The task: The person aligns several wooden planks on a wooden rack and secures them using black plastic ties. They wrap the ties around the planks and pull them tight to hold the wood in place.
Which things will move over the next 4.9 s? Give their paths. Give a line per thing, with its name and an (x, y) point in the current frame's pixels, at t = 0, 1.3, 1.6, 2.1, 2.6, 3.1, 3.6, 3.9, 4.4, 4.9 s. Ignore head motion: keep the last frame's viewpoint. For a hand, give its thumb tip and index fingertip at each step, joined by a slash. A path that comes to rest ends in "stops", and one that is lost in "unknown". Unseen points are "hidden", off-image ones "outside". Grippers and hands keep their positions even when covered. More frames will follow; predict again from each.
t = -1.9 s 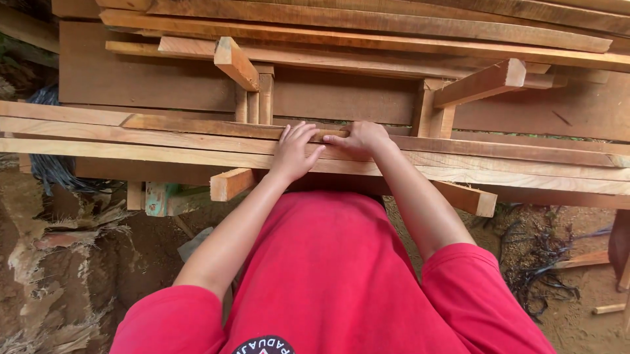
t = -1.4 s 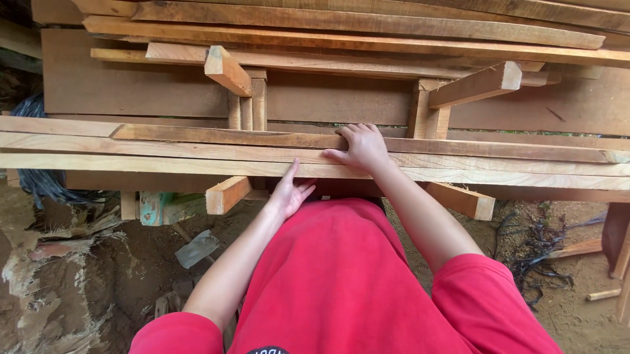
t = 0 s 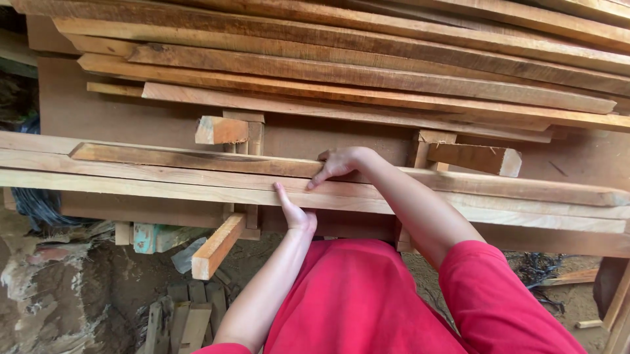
bundle of long wooden planks: (307, 184) (307, 167) (305, 165) (303, 170) (303, 169) (305, 162) (306, 160) (306, 167) (306, 169) (304, 165)
left hand: (271, 179)/(283, 176) (272, 171)/(283, 174) (282, 173)/(285, 180) (280, 168)/(298, 178) (281, 166)/(286, 171) (284, 165)/(293, 176) (340, 225)/(338, 164) (319, 203)/(331, 157) (328, 207)/(332, 158) (313, 203)/(303, 156)
right hand: (310, 188)/(321, 168) (349, 194)/(359, 161) (355, 201)/(360, 160) (343, 212)/(359, 161) (313, 171)/(338, 167) (320, 169)/(335, 147) (335, 201)/(358, 156) (348, 214)/(359, 160) stops

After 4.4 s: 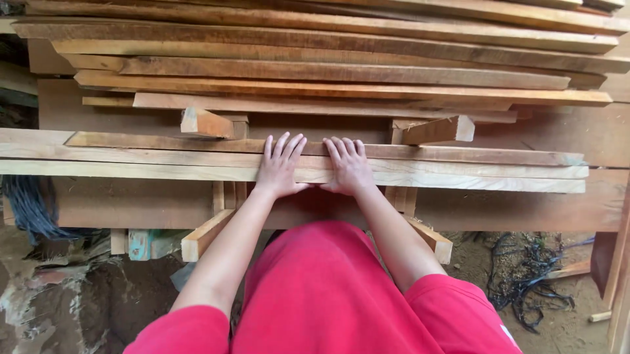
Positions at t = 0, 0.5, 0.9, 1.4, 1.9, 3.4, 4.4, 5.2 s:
bundle of long wooden planks: (287, 161) (285, 158) (288, 155) (284, 148) (282, 152) (276, 153) stops
black plastic tie: hidden hidden hidden hidden hidden (51, 199) (65, 192) (154, 159)
left hand: (305, 186)/(303, 138) (291, 184)/(277, 139) (293, 165)/(279, 136) (184, 174)/(167, 132) (176, 177)/(165, 131) (35, 206)/(42, 196) (65, 206)/(80, 208) (159, 213)/(170, 205)
right hand: (322, 189)/(327, 139) (325, 187)/(327, 136) (318, 186)/(325, 135) (192, 180)/(176, 150) (195, 178)/(167, 133) (52, 195)/(74, 185) (74, 201)/(98, 193) (105, 115)/(102, 114)

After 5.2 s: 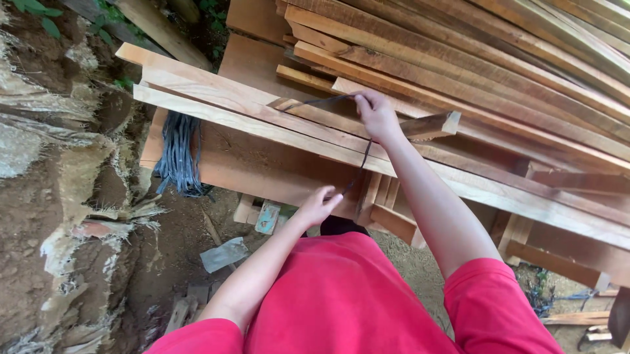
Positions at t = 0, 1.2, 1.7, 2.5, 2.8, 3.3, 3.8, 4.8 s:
black plastic tie: (368, 148) (374, 156) (377, 159) (379, 168) (380, 169) (379, 151) (368, 152) (375, 137)
left hand: (339, 197)/(332, 190) (327, 172)/(335, 165) (350, 178)/(357, 186) (360, 183)/(365, 193) (372, 188)/(375, 201) (387, 155)/(391, 158) (389, 141)/(390, 156) (383, 120)/(372, 132)
right hand: (358, 98)/(350, 95) (352, 111)/(353, 120) (395, 154)/(381, 146) (387, 169)/(382, 164) (387, 163)/(387, 160) (382, 143)/(380, 137) (385, 136)/(379, 129) (375, 136)/(377, 137)

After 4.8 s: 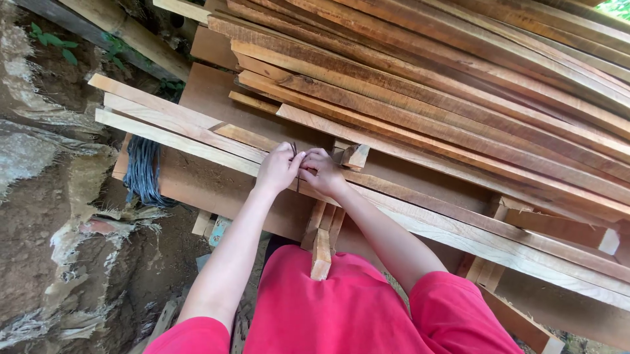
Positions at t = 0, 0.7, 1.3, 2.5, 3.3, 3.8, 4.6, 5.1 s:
left hand: (302, 157)/(295, 166) (301, 159)/(298, 156) (298, 162)/(299, 163) (302, 152)/(302, 155) (303, 147)/(303, 150) (302, 149)/(302, 150) (302, 149)/(305, 150) (305, 152)/(304, 155)
right hand: (298, 170)/(301, 171) (310, 144)/(305, 152) (312, 141)/(306, 146) (310, 151)/(304, 145) (308, 155)/(305, 155) (310, 151)/(304, 153) (309, 155)/(308, 149) (311, 134)/(309, 134)

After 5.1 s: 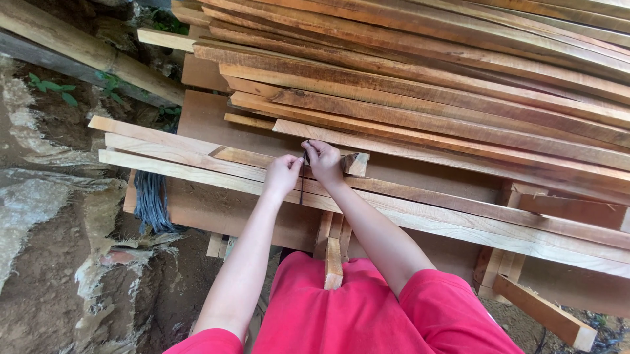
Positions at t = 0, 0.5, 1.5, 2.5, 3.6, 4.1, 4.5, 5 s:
left hand: (303, 162)/(303, 165) (301, 186)/(304, 188) (297, 179)/(301, 190) (300, 157)/(310, 177) (309, 170)/(306, 186) (309, 171)/(308, 188) (312, 168)/(310, 188) (315, 168)/(311, 184)
right hand: (305, 144)/(303, 145) (310, 139)/(308, 140) (304, 156)/(308, 162) (306, 156)/(307, 161) (304, 138)/(300, 148) (302, 140)/(303, 148) (303, 142)/(305, 148) (303, 138)/(298, 146)

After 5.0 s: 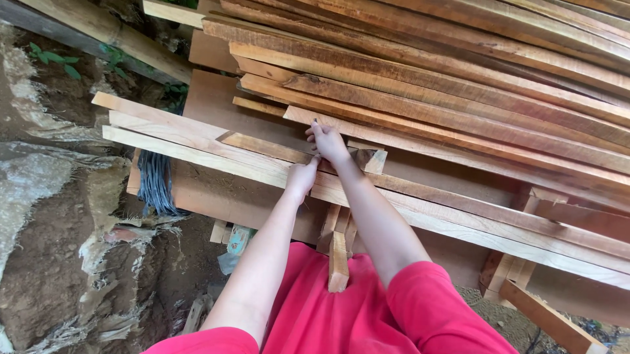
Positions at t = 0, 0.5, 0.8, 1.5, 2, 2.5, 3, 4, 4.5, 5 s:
left hand: (324, 157)/(318, 174) (322, 157)/(315, 174) (324, 157)/(315, 173) (323, 158)/(315, 176) (322, 158)/(316, 175) (323, 157)/(315, 175) (323, 157)/(316, 174) (322, 156)/(316, 173) (322, 154)/(317, 174) (306, 159)/(318, 176)
right hand: (313, 125)/(307, 134) (318, 150)/(316, 151) (314, 142)/(314, 141) (314, 138)/(316, 142) (315, 152)/(315, 151) (317, 140)/(317, 141) (318, 138)/(314, 142) (320, 137)/(315, 142) (317, 137)/(313, 142) (320, 129)/(315, 133)

